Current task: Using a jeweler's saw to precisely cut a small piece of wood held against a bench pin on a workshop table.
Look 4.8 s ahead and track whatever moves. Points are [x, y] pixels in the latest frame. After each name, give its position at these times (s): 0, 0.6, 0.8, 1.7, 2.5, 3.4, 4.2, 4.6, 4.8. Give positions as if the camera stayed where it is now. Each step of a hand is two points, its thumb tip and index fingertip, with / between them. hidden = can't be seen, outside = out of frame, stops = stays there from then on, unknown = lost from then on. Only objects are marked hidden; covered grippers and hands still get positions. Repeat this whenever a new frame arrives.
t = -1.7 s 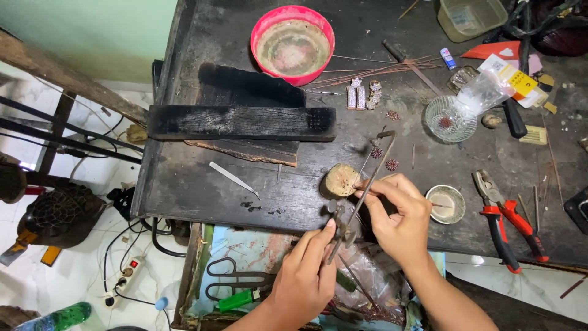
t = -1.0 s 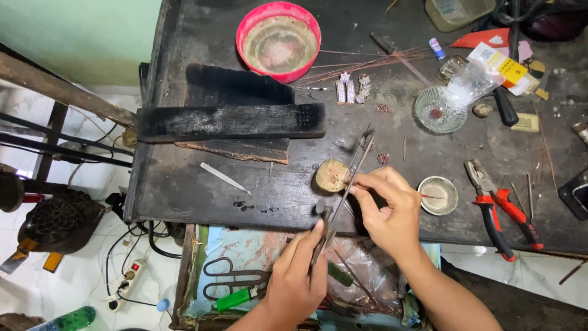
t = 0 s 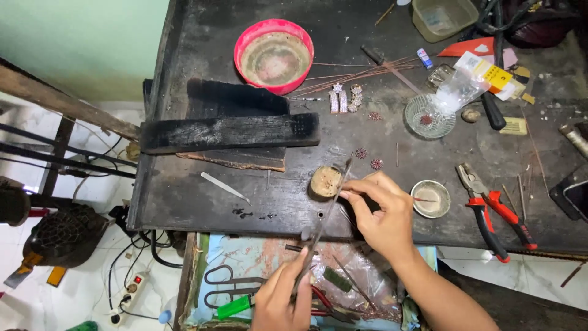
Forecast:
jeweler's saw: [323, 223] [313, 216] [312, 216] [326, 212] [330, 213] [334, 198] [326, 212] [321, 222] [328, 204]
thin copper rod: [419, 200] [363, 187] [421, 202] [416, 201] stops
left hand: [308, 273]/[309, 251] [304, 258]/[304, 239] [304, 259]/[307, 242] [312, 256]/[315, 229] [312, 271]/[313, 236] [316, 256]/[316, 226] [312, 266]/[310, 238] [308, 271]/[311, 243] [314, 256]/[316, 233]
right hand: [344, 190]/[344, 187] [355, 185]/[361, 183] [346, 188]/[347, 188] stops

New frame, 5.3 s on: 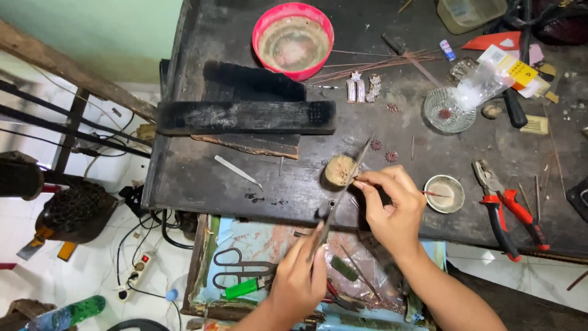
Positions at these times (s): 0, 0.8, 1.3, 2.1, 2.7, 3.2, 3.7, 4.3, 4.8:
jeweler's saw: [338, 201] [334, 206] [344, 188] [340, 201] [344, 189] [333, 205] [343, 186] [346, 190] [333, 205]
left hand: [321, 254]/[322, 225] [321, 256]/[325, 225] [329, 241]/[331, 208] [323, 254]/[323, 224] [327, 244]/[329, 211] [319, 261]/[324, 222] [330, 240]/[331, 207] [327, 245]/[327, 213] [323, 256]/[320, 230]

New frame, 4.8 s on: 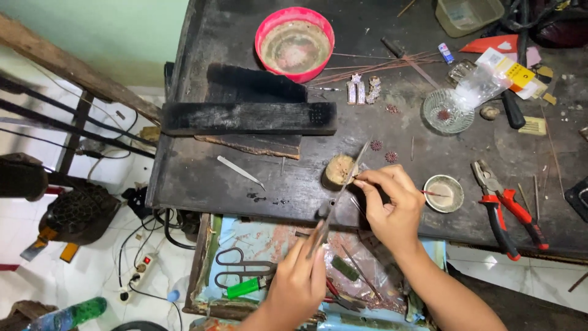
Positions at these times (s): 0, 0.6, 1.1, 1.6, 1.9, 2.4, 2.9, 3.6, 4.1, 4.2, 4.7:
jeweler's saw: [334, 204] [348, 183] [343, 194] [341, 190] [343, 187] [342, 191] [339, 191] [323, 206] stops
thin copper rod: [429, 193] [429, 192] [429, 193] [427, 192] [427, 193] [428, 192] [428, 192] [387, 178] [393, 183] [387, 180] [382, 179]
left hand: [324, 254]/[322, 228] [330, 239]/[332, 206] [329, 246]/[329, 211] [330, 241]/[331, 208] [328, 238]/[332, 207] [330, 239]/[331, 209] [327, 246]/[329, 216] [313, 247]/[312, 225] stops
right hand: [363, 178]/[360, 178] [364, 177]/[360, 177] [366, 178]/[360, 177] [367, 177]/[360, 176] [369, 179]/[361, 177] [367, 178]/[360, 177] [364, 177]/[359, 178] [377, 176]/[404, 167] [382, 183]/[401, 176] [385, 185]/[404, 176] [387, 183]/[406, 176]

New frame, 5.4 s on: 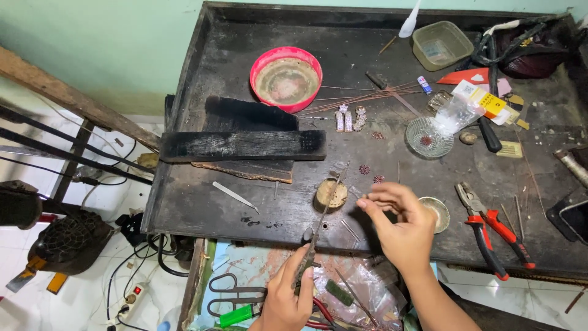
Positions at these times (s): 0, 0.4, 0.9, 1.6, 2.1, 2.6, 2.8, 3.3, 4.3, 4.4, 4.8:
jeweler's saw: [318, 232] [319, 234] [321, 231] [325, 231] [333, 235] [344, 234] [343, 233] [345, 230] [341, 230] [337, 234] [323, 230]
thin copper rod: [365, 198] [423, 218] [419, 217] stops
left hand: [308, 270]/[308, 245] [308, 273]/[308, 247] [307, 273]/[307, 247] [308, 274]/[308, 248] [308, 277]/[308, 250] [312, 276]/[319, 245] [314, 272]/[319, 241] [316, 271]/[321, 240] [311, 279]/[315, 250] [309, 287]/[312, 257] [306, 278]/[307, 253]
right hand: [362, 202]/[372, 190] [347, 203]/[349, 200] [346, 205]/[347, 202] [345, 204]/[347, 201] [351, 205]/[352, 203] [349, 204]/[348, 204] [352, 203]/[348, 204] [351, 203]/[348, 202] [353, 204]/[355, 203] [351, 203]/[353, 203] [346, 205]/[350, 203]

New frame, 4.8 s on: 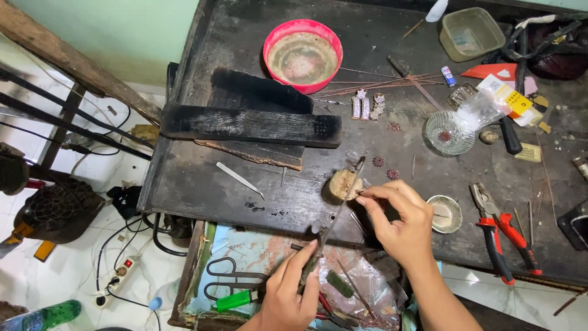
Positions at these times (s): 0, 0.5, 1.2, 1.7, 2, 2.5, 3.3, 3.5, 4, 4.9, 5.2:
jeweler's saw: [334, 221] [347, 211] [352, 206] [352, 203] [353, 203] [354, 202] [353, 206] [346, 216] [348, 216] [348, 216] [343, 223]
left hand: [313, 269]/[315, 243] [326, 261]/[329, 233] [330, 257]/[334, 227] [332, 253]/[334, 226] [332, 252]/[336, 226] [332, 252]/[337, 225] [331, 261]/[332, 228] [323, 278]/[325, 243] [319, 281]/[326, 245] [319, 275]/[326, 241] [311, 286]/[322, 255]

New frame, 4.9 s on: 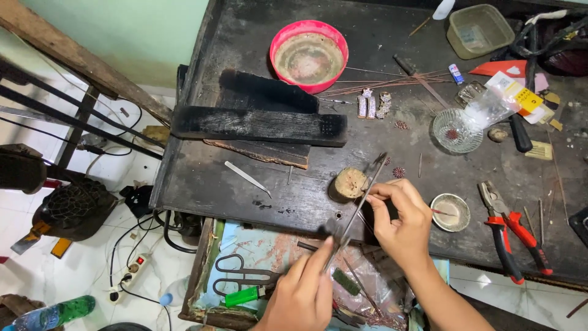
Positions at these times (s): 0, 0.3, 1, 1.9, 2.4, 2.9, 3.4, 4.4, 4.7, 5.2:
jeweler's saw: [354, 213] [349, 221] [353, 216] [361, 204] [352, 206] [360, 202] [355, 208] [362, 197] [364, 189] [360, 199]
left hand: [324, 271]/[332, 238] [317, 283]/[328, 252] [323, 274]/[332, 238] [333, 259]/[339, 226] [330, 262]/[335, 230] [338, 256]/[339, 223] [329, 268]/[333, 232] [337, 259]/[341, 223] [341, 249]/[343, 217] [333, 257]/[339, 223]

